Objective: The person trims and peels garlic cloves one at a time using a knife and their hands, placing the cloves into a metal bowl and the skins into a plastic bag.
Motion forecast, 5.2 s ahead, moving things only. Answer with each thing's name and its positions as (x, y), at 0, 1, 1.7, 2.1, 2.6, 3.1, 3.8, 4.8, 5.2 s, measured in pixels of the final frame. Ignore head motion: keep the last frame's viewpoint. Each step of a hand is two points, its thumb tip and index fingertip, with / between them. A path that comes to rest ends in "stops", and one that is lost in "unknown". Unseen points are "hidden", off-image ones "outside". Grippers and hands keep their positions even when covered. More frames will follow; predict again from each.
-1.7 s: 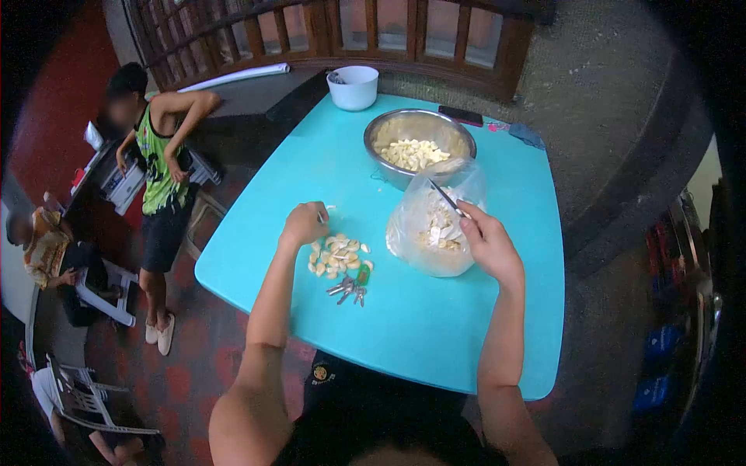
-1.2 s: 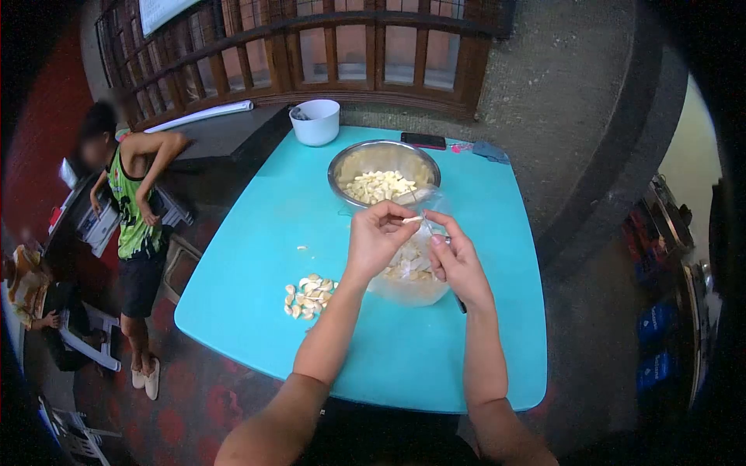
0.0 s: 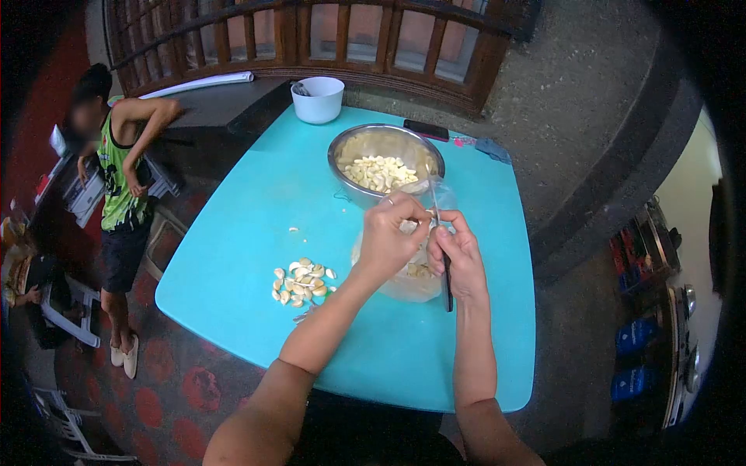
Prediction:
garlic clove: (427, 217) (415, 197) (426, 208) (423, 204) (417, 205) (418, 200) (400, 193) hidden hidden
garlic clove: (294, 230) (294, 230) (294, 230) (294, 230) (294, 230) (294, 230) (294, 230) (297, 229) (336, 222)
left hand: (426, 219)/(424, 217) (415, 200)/(422, 188) (429, 220)/(435, 195) (423, 213)/(429, 198) (415, 205)/(426, 195) (420, 208)/(421, 191) (398, 197)/(400, 184) (292, 234)/(296, 228) (347, 205)/(351, 199)
right hand: (439, 227)/(433, 216) (450, 225)/(443, 213) (439, 232)/(431, 211) (439, 231)/(431, 210) (447, 228)/(434, 208) (441, 231)/(430, 209) (451, 227)/(442, 207) (428, 243)/(421, 226) (433, 238)/(425, 219)

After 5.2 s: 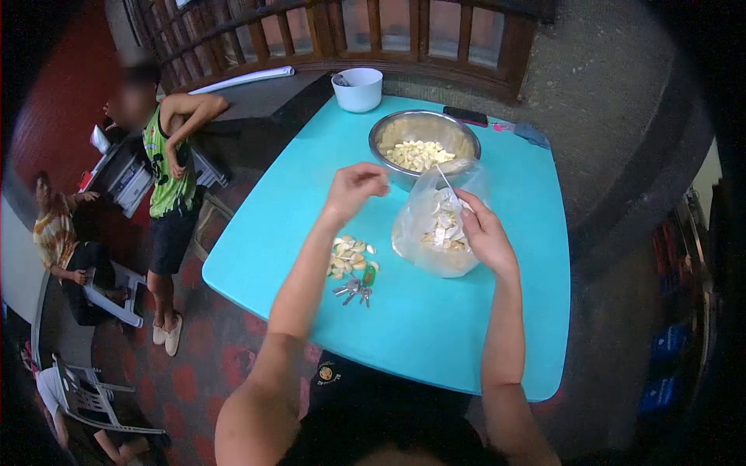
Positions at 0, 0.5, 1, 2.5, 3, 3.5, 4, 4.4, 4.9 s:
knife with dark handle: (462, 207) (475, 216) stops
garlic clove: (374, 197) (456, 176) (457, 176) (454, 177) (452, 175) stops
left hand: (383, 180)/(387, 175) (454, 182)/(451, 174) (453, 182)/(452, 175) (454, 184)/(457, 175) (454, 182)/(458, 170) (447, 175)/(451, 164) (449, 178)/(455, 169) (450, 181)/(456, 172) (447, 176)/(449, 168)
right hand: (463, 210)/(457, 194) (471, 205)/(463, 181) (466, 201)/(461, 179) (468, 201)/(459, 182) (467, 201)/(459, 181) (467, 202)/(462, 178) (465, 203)/(459, 180) (467, 203)/(458, 182) (473, 199)/(464, 178)

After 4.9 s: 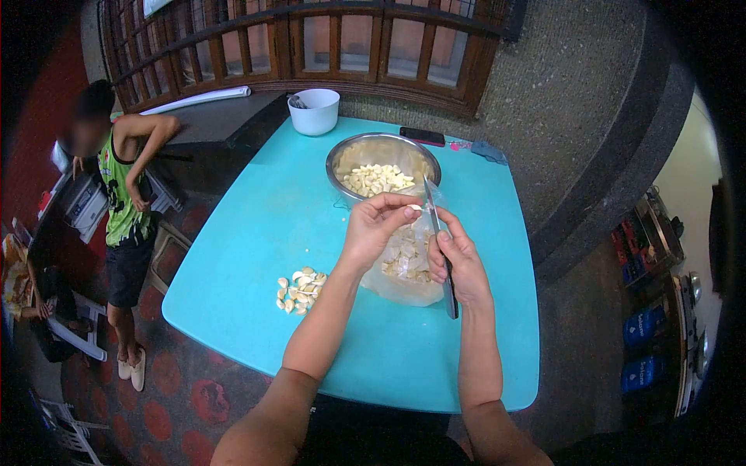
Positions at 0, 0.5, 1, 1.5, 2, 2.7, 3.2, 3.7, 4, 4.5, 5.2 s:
knife with dark handle: (441, 246) (436, 248) (438, 247) (443, 245) (435, 242) (433, 261) (444, 253) (440, 249) (442, 252) (439, 244) (437, 241)
garlic clove: hidden hidden hidden hidden hidden hidden (403, 208) (422, 212) (423, 211) (424, 213) (424, 206)
left hand: (413, 210)/(415, 200) (415, 214)/(413, 200) (414, 213)/(413, 201) (410, 213)/(410, 199) (369, 171)/(368, 166) (330, 280)/(334, 275) (403, 211)/(405, 205) (417, 212)/(418, 208) (416, 210)/(418, 208) (419, 215)/(420, 211) (421, 210)/(424, 203)
right hand: (441, 233)/(430, 209) (432, 238)/(423, 215) (437, 237)/(425, 217) (441, 234)/(433, 213) (437, 248)/(429, 229) (424, 263)/(424, 246) (436, 244)/(431, 219) (436, 240)/(429, 214) (435, 240)/(428, 213) (437, 233)/(429, 216) (439, 231)/(430, 213)

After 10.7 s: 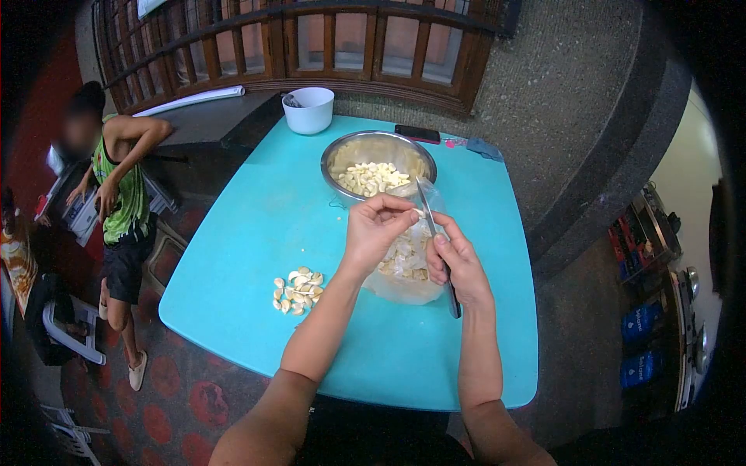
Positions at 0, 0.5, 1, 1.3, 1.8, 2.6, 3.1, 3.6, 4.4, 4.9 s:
left hand: (416, 215)/(411, 207) (416, 216)/(411, 210) (408, 214)/(414, 205) (410, 214)/(413, 205) (370, 164)/(367, 158) (303, 261)/(299, 255) (305, 271)/(298, 264) (398, 269)/(389, 256) (362, 272)/(361, 259) (288, 285)/(287, 280)
right hand: (437, 236)/(425, 216) (437, 236)/(425, 215) (444, 236)/(427, 218) (443, 235)/(427, 218) (440, 237)/(433, 219) (422, 254)/(427, 254) (420, 241)/(422, 229) (416, 243)/(411, 238) (423, 243)/(421, 252) (412, 254)/(408, 249)

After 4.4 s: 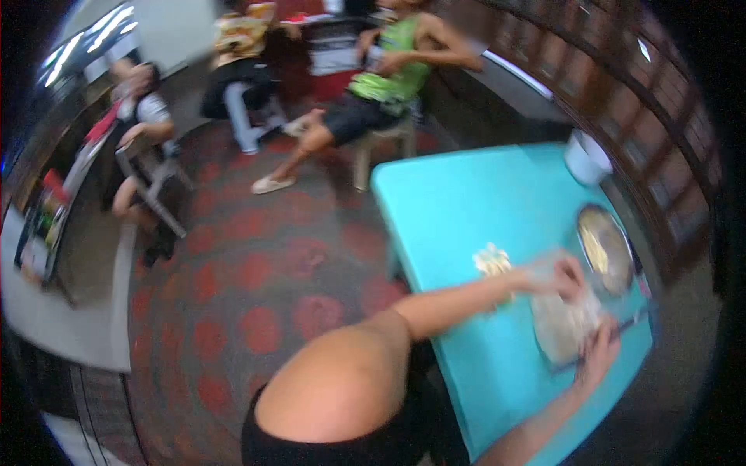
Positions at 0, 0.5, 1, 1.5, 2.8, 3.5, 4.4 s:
knife with dark handle: (604, 339) (610, 337) (622, 347) (613, 323) (612, 327) stops
garlic clove: hidden hidden (621, 315) (623, 293) stops
left hand: (576, 297)/(580, 290) (503, 256)/(504, 252) (622, 309)/(624, 306) (625, 296)/(625, 291) (617, 301)/(624, 291) (621, 305)/(626, 294) (617, 298)/(625, 291)
right hand: (606, 320)/(599, 325) (603, 318)/(601, 314) (623, 327)/(624, 317) (619, 317)/(622, 303) stops

